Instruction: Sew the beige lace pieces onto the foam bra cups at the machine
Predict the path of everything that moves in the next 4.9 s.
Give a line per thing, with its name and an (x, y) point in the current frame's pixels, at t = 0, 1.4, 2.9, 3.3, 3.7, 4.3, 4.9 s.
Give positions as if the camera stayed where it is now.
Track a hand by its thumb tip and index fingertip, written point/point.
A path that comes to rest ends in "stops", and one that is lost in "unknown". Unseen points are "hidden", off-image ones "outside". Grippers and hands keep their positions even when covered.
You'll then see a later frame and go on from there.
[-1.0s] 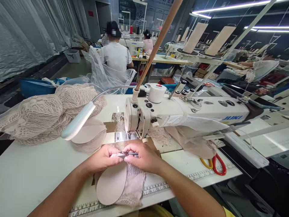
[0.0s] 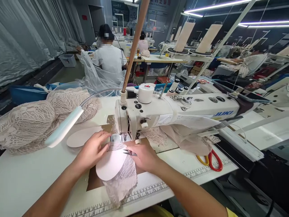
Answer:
foam bra cup with beige lace: (116, 170) (112, 165) (110, 153) (109, 147) (110, 145) (109, 143) (111, 181)
small metal thread snips: (131, 153) (130, 153) (127, 159) (127, 154) (127, 157) (129, 152) (129, 155)
left hand: (111, 143)/(113, 137) (118, 150)/(128, 142) (117, 150)/(125, 148) (120, 152)/(125, 145) (120, 152)/(126, 145) (120, 152)/(120, 140) (121, 157)/(124, 145)
right hand: (131, 155)/(129, 156) (133, 153)/(130, 152) (133, 156)/(127, 152) (133, 152)/(126, 143) (133, 155)/(128, 151) (132, 152)/(126, 146) (124, 157)/(118, 149)

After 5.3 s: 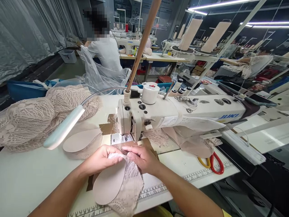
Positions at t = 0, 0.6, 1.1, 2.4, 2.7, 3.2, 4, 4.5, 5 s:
foam bra cup with beige lace: (117, 182) (118, 185) (124, 185) (123, 191) (124, 192) (125, 192) (142, 183) (142, 189) (142, 186)
foam bra cup with beige lace: (82, 142) (82, 142) (82, 142) (82, 142) (82, 142) (82, 142) (95, 170) (99, 184) (101, 188)
small metal thread snips: (126, 152) (126, 156) (132, 153) (133, 161) (129, 162) (130, 162) (136, 173) (123, 157) hidden
left hand: (123, 158)/(123, 162) (125, 160)/(110, 164) (116, 166)/(120, 159) (122, 164)/(124, 166) (124, 165)/(117, 176) (123, 165)/(123, 170) (106, 147)/(100, 152) (108, 160)/(113, 151) (116, 160)/(116, 165)
right hand: (128, 154)/(122, 148) (126, 158)/(123, 158) (131, 158)/(129, 161) (128, 165)/(121, 157) (125, 166)/(121, 163) (127, 167)/(124, 163) (143, 171)/(145, 176) (117, 160)/(123, 165) (124, 151)/(119, 149)

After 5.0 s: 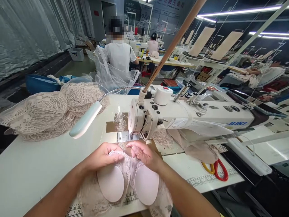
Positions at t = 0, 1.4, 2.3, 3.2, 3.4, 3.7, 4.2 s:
foam bra cup with beige lace: (148, 184) (147, 191) (147, 191) (148, 191) (148, 191) (148, 191) (145, 182)
foam bra cup with beige lace: (110, 181) (108, 179) (110, 179) (113, 178) (113, 176) (113, 175) (111, 182)
small metal thread snips: hidden (130, 154) (125, 154) (129, 152) (131, 151) (133, 152) (157, 169)
left hand: (124, 156)/(123, 161) (117, 156)/(115, 158) (124, 157)/(119, 163) (121, 148)/(120, 157) (109, 135)/(116, 145) (107, 135)/(115, 143) (114, 168)/(114, 165)
right hand: (132, 149)/(126, 147) (123, 157)/(124, 158) (123, 156)/(123, 156) (124, 157)/(124, 154) (129, 154)/(128, 155) (128, 154)/(127, 155) (154, 170)/(155, 171)

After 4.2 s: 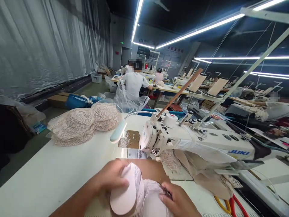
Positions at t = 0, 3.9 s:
foam bra cup with beige lace: (154, 202) outside
foam bra cup with beige lace: (125, 193) (184, 186)
small metal thread snips: (166, 193) (206, 205)
left hand: (126, 182)/(126, 178) (121, 165)/(121, 163)
right hand: (163, 193)/(164, 194) (199, 211)/(188, 188)

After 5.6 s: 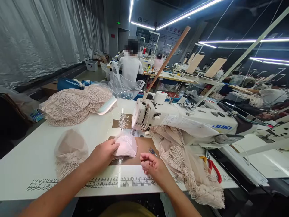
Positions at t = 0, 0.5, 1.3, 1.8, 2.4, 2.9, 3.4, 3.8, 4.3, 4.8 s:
foam bra cup with beige lace: (124, 146) (132, 158) (179, 177) (110, 188) (132, 198) (126, 195) (129, 182) (130, 167) (130, 170) (122, 175)
left hand: (114, 150)/(118, 151) (116, 167)/(127, 153) (141, 172)/(144, 152) (123, 214)/(136, 191) (109, 202)/(113, 201) (124, 186)/(128, 181) (127, 167)/(125, 180) (127, 165)/(135, 158) (109, 188)/(115, 161) (124, 170)/(124, 170)
right hand: (143, 161)/(140, 155) (140, 166)/(137, 167) (202, 178)/(194, 165) outside (155, 182)/(153, 182) (130, 198)/(132, 185) (138, 170)/(138, 179) (136, 159)/(146, 171) (131, 169)/(135, 170) (127, 164)/(130, 170)

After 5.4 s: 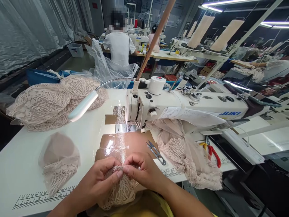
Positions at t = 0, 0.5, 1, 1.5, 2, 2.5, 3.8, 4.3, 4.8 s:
foam bra cup with beige lace: (118, 188) (109, 171) (112, 143) (114, 141) (113, 134) (113, 132) (92, 145) stops
foam bra cup with beige lace: (59, 161) (59, 161) (59, 161) (59, 161) (59, 161) (59, 161) (75, 171) (120, 169) (131, 163)
left hand: (122, 171)/(121, 178) (105, 152)/(106, 150) (134, 142)/(131, 148) (128, 139)/(131, 137) (127, 134)/(125, 139) (125, 132)/(126, 133) (59, 177)/(64, 175) (107, 154)/(108, 153) (97, 180)/(100, 149)
right hand: (123, 169)/(125, 174) (135, 151)/(134, 150) (138, 139)/(132, 142) (135, 140)/(130, 139) (136, 139)/(130, 134) (138, 142)/(130, 135) (107, 179)/(109, 143) (128, 168)/(120, 162) (127, 195)/(129, 201)

